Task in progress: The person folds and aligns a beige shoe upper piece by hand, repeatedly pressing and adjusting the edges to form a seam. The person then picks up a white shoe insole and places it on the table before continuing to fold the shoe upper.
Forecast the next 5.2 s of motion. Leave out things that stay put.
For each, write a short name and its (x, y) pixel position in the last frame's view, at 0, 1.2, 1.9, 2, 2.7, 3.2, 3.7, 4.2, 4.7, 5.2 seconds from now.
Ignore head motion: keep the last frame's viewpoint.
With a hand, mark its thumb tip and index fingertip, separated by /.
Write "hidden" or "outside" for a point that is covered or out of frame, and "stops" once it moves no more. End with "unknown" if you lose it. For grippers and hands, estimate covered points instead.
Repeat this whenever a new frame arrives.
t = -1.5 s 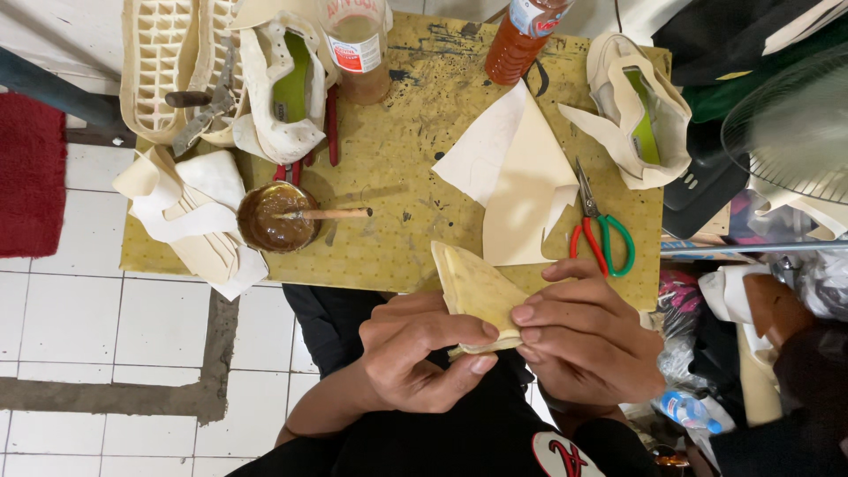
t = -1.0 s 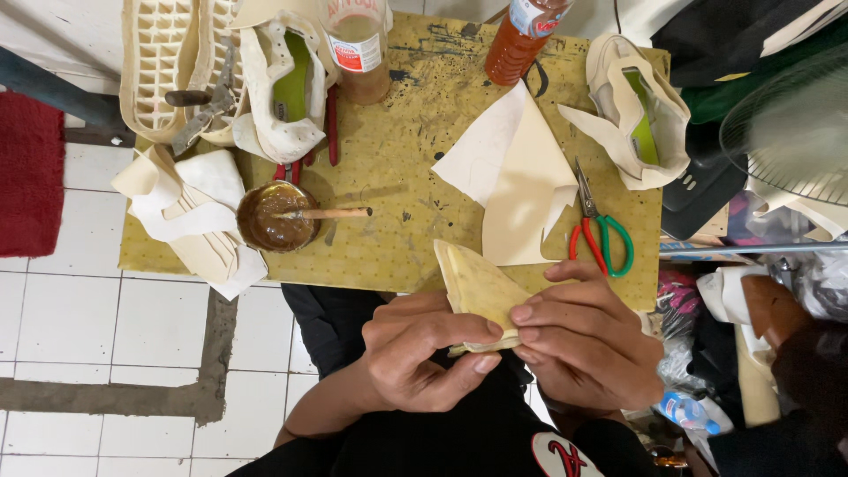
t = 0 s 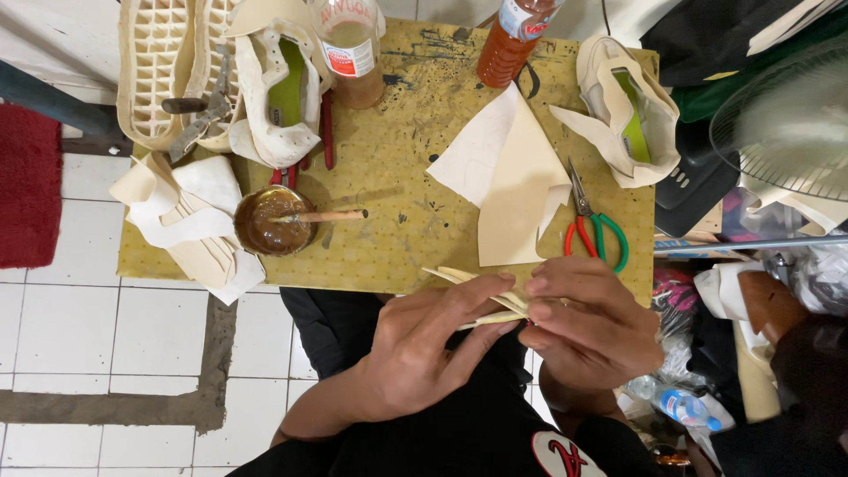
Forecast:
beige folded shoe upper piece: (493, 297) (470, 290) (483, 297) (482, 293) (485, 289) (493, 285) (489, 283) (500, 293) (487, 284) (490, 294)
left hand: (507, 320)/(502, 283) (504, 328)/(499, 300) (503, 334)/(498, 310) (500, 328)/(494, 304) (495, 315)/(484, 301) (499, 311)/(494, 293) (496, 300)/(490, 290) (491, 301)/(489, 291) (492, 303)/(487, 301) (501, 318)/(482, 322)
right hand: (524, 337)/(536, 311) (520, 322)/(538, 311) (543, 314)/(552, 309) (536, 318)/(548, 306) (523, 312)/(539, 294) (527, 308)/(539, 301) (529, 303)/(532, 300) (533, 303)/(535, 302) (523, 306)/(537, 293) (526, 312)/(537, 300)

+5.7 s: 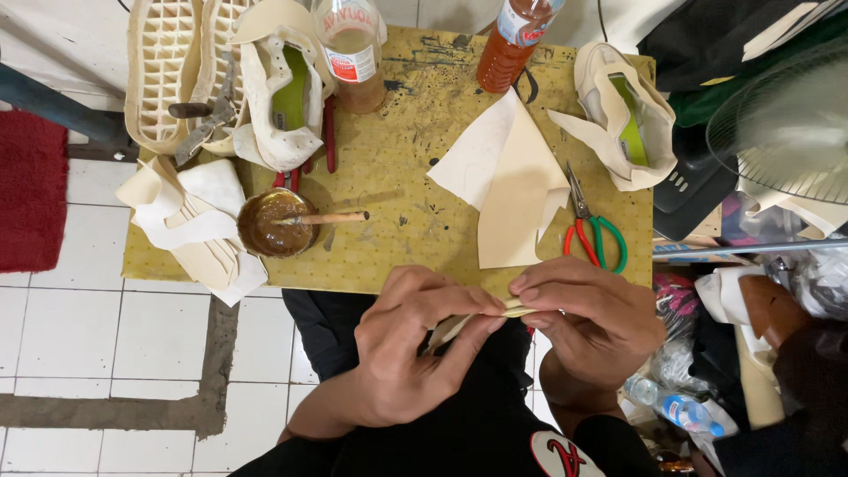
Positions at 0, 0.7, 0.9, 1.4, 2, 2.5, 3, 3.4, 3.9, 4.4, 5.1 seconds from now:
beige folded shoe upper piece: (504, 307) (476, 311) (494, 305) (485, 297) (487, 296) (490, 301) (487, 289) (476, 292) (473, 297) (474, 307) (466, 293)
left hand: (503, 310)/(482, 307) (504, 316)/(479, 295) (479, 310)/(444, 282) (454, 290)/(411, 273) (458, 296)/(454, 295) (471, 303)/(471, 302) (460, 301)/(455, 300) (448, 291)/(446, 293) (429, 288)/(428, 291) (432, 286)/(430, 285) (441, 279)/(438, 232)
right hand: (525, 310)/(529, 298) (519, 304)/(522, 301) (523, 304)/(529, 287) (515, 306)/(531, 281) (519, 311)/(533, 299) (510, 303)/(519, 298) (516, 306)/(533, 294) (507, 297)/(517, 292) (513, 313)/(524, 299) (519, 301)/(519, 295) (491, 274)/(488, 272)

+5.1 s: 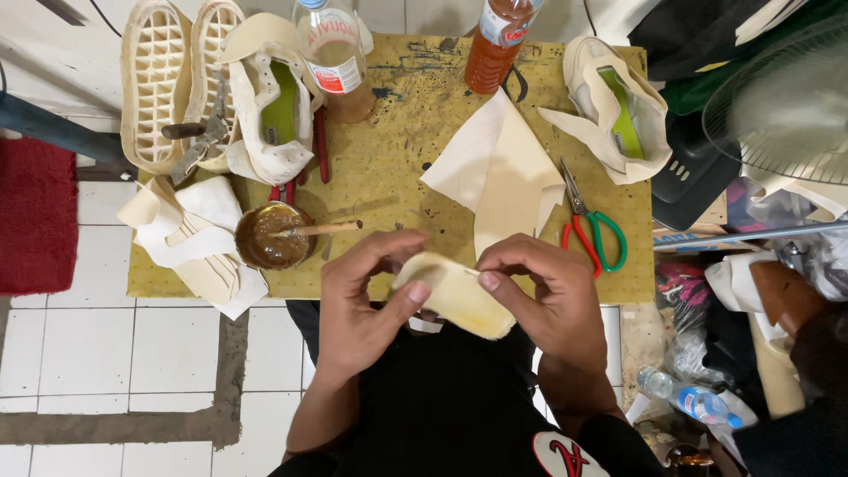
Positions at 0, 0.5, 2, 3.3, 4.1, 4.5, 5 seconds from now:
beige folded shoe upper piece: (456, 295) (433, 261) (464, 284) (470, 282) (488, 226) (486, 227) (478, 232)
left hand: (429, 282)/(425, 236) (374, 230)/(388, 233) (437, 283)/(435, 269) (460, 304)/(460, 298) (454, 303)/(401, 238) (455, 300)/(407, 240) (460, 301)/(409, 238)
right hand: (481, 275)/(478, 273) (471, 252)/(499, 218) (500, 271)/(503, 248) (479, 304)/(489, 292) (477, 280)/(487, 297) (479, 280)/(491, 299) (482, 281)/(484, 295)

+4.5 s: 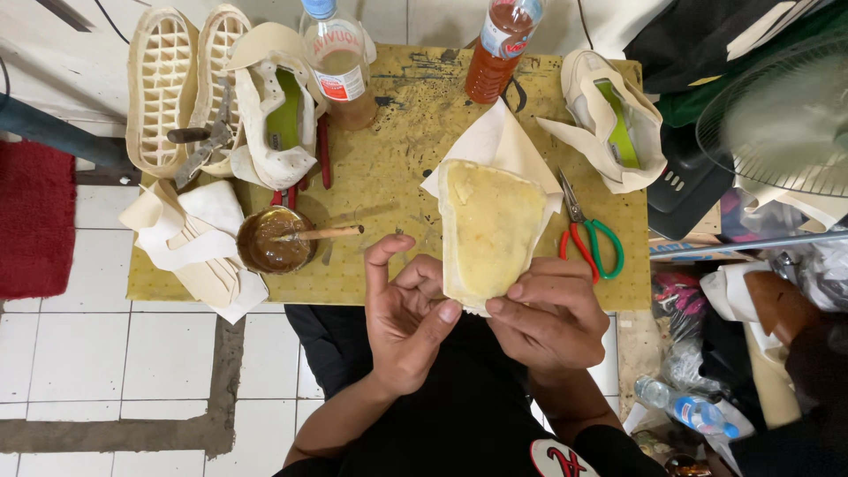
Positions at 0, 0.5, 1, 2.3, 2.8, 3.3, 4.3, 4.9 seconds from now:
beige folded shoe upper piece: (488, 233) (480, 238) (461, 260) (478, 296) (475, 282) (472, 288) (484, 290) (488, 259)
left hand: (456, 305)/(410, 246) (462, 306)/(412, 243) (462, 299)/(414, 239) (458, 289)/(450, 289) (456, 279)/(448, 279) (453, 272)/(445, 270) (455, 261)/(457, 266) (436, 267)/(433, 263)
right hand: (480, 285)/(492, 303) (483, 286)/(485, 299) (480, 306)/(489, 291) (489, 282)/(502, 263) (482, 277)/(487, 264) (484, 275)/(490, 258) (483, 279)/(487, 250) (520, 242)/(536, 225)

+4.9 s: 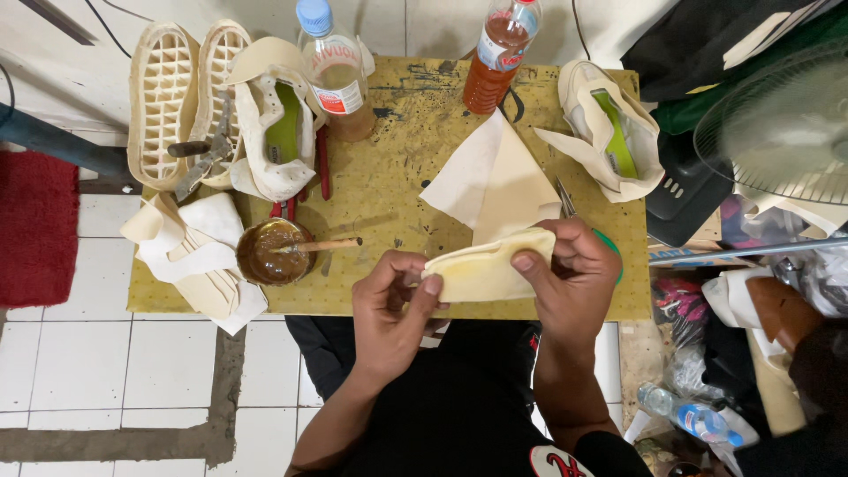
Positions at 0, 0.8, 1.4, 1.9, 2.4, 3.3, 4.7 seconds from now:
beige folded shoe upper piece: (488, 269) (494, 285) (496, 298) (491, 305) (486, 309) (483, 305) (453, 268)
left hand: (436, 277)/(433, 273) (457, 302)/(443, 303) (451, 305)/(441, 309) (446, 305)/(436, 309) (447, 312)/(436, 313) (448, 297)/(436, 308) (432, 276)/(430, 269)
right hand: (520, 252)/(536, 234) (506, 289)/(508, 255) (518, 272)/(507, 267) (512, 264)/(497, 271) (500, 271)/(500, 281) (494, 284)/(489, 284) (445, 307)/(455, 279)

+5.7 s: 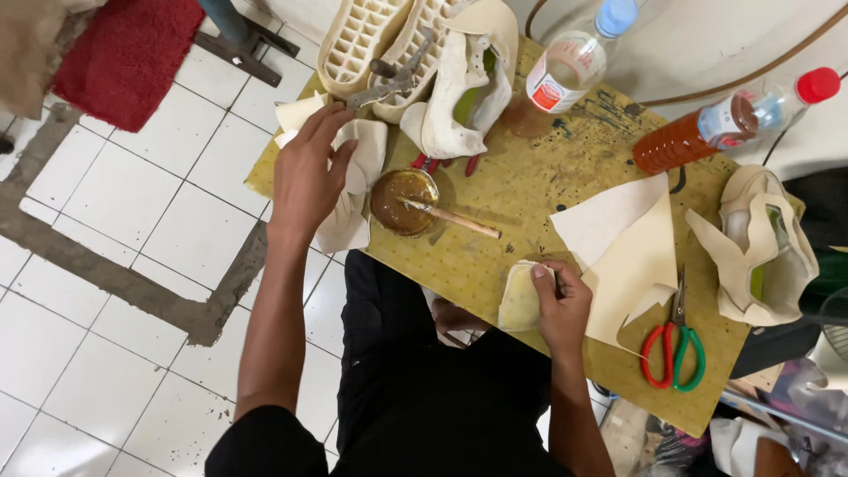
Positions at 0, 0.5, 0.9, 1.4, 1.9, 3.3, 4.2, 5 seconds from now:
beige folded shoe upper piece: (522, 295) (511, 289) (510, 290) (514, 290) (517, 293) (570, 324) (578, 343) (592, 311)
white padded shoe insole: (363, 148) (359, 128) (406, 182) (464, 219) (498, 235) (529, 211) stops
left hand: (351, 142)/(352, 118) (342, 127)/(329, 110) (373, 185)/(362, 176) (421, 225)/(408, 213) (452, 242)/(437, 226) (580, 326)/(571, 309) (561, 338)/(556, 307) (536, 284)/(541, 279)
right hand: (538, 266)/(533, 266) (524, 260)/(518, 260) (523, 263)/(518, 266) (526, 265)/(521, 264) (527, 265)/(523, 272) (594, 313)/(585, 309) (621, 335)/(580, 331) (605, 317)/(649, 263)

